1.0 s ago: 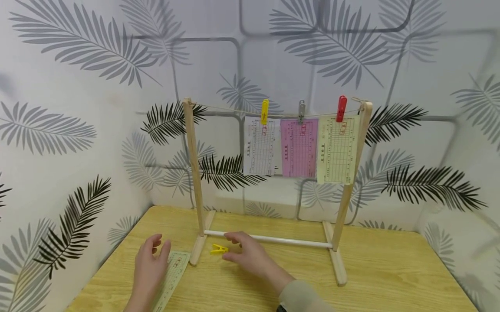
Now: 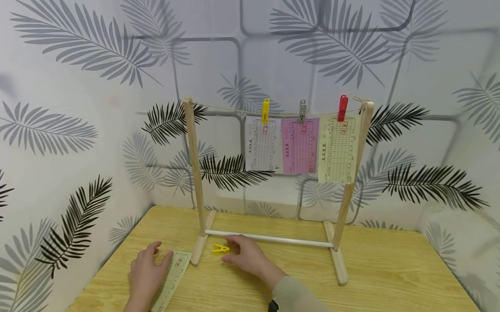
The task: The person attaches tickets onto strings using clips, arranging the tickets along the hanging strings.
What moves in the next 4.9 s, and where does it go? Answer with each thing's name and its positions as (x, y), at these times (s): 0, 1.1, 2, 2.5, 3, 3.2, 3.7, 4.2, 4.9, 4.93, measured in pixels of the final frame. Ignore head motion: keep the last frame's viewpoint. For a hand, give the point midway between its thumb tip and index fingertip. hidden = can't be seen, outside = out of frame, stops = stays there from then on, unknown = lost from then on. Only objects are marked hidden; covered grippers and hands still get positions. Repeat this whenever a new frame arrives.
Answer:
yellow plastic clothespin: (220, 249) (220, 252) (220, 252) (220, 254) (221, 255) stops
left hand: (174, 239) (175, 248) (174, 249) (175, 252) (177, 253) (177, 253) (172, 254) (174, 258) stops
right hand: (227, 240) (228, 250) (227, 243) (226, 243) (227, 244) (227, 243) (228, 246) stops

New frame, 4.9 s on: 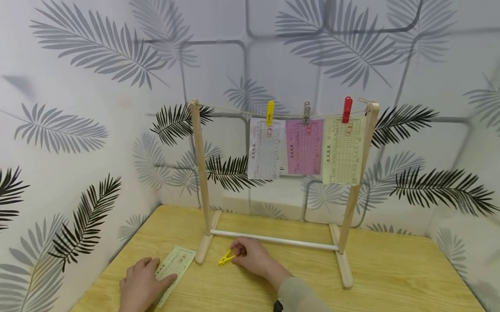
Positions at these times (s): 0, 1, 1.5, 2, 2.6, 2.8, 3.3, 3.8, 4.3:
pale green paper ticket: (172, 274) (168, 271) (169, 272) (171, 258) (180, 243) (184, 240) (194, 227) (202, 217) (209, 206)
yellow plastic clothespin: (227, 257) (226, 258) (226, 258) (228, 251) (232, 246) (233, 243) (239, 229) (245, 206) (252, 176)
left hand: (177, 258) (175, 257) (169, 253) (168, 243) (176, 229) (180, 225) (188, 215) (196, 206) (203, 197)
right hand: (234, 248) (233, 249) (233, 249) (235, 244) (237, 237) (238, 235) (243, 221) (249, 199) (255, 172)

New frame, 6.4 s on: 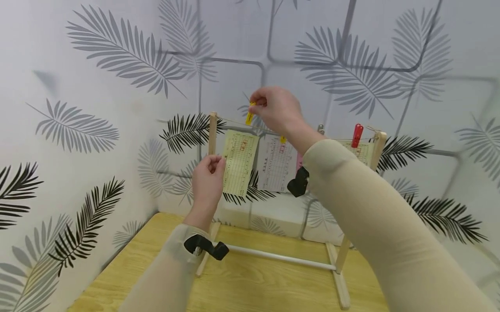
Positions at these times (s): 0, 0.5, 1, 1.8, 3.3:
yellow plastic clothespin: (251, 114) (249, 114) (248, 119) (249, 123) (247, 124)
right hand: (251, 110) (250, 111) (248, 114) (249, 118) (249, 121)

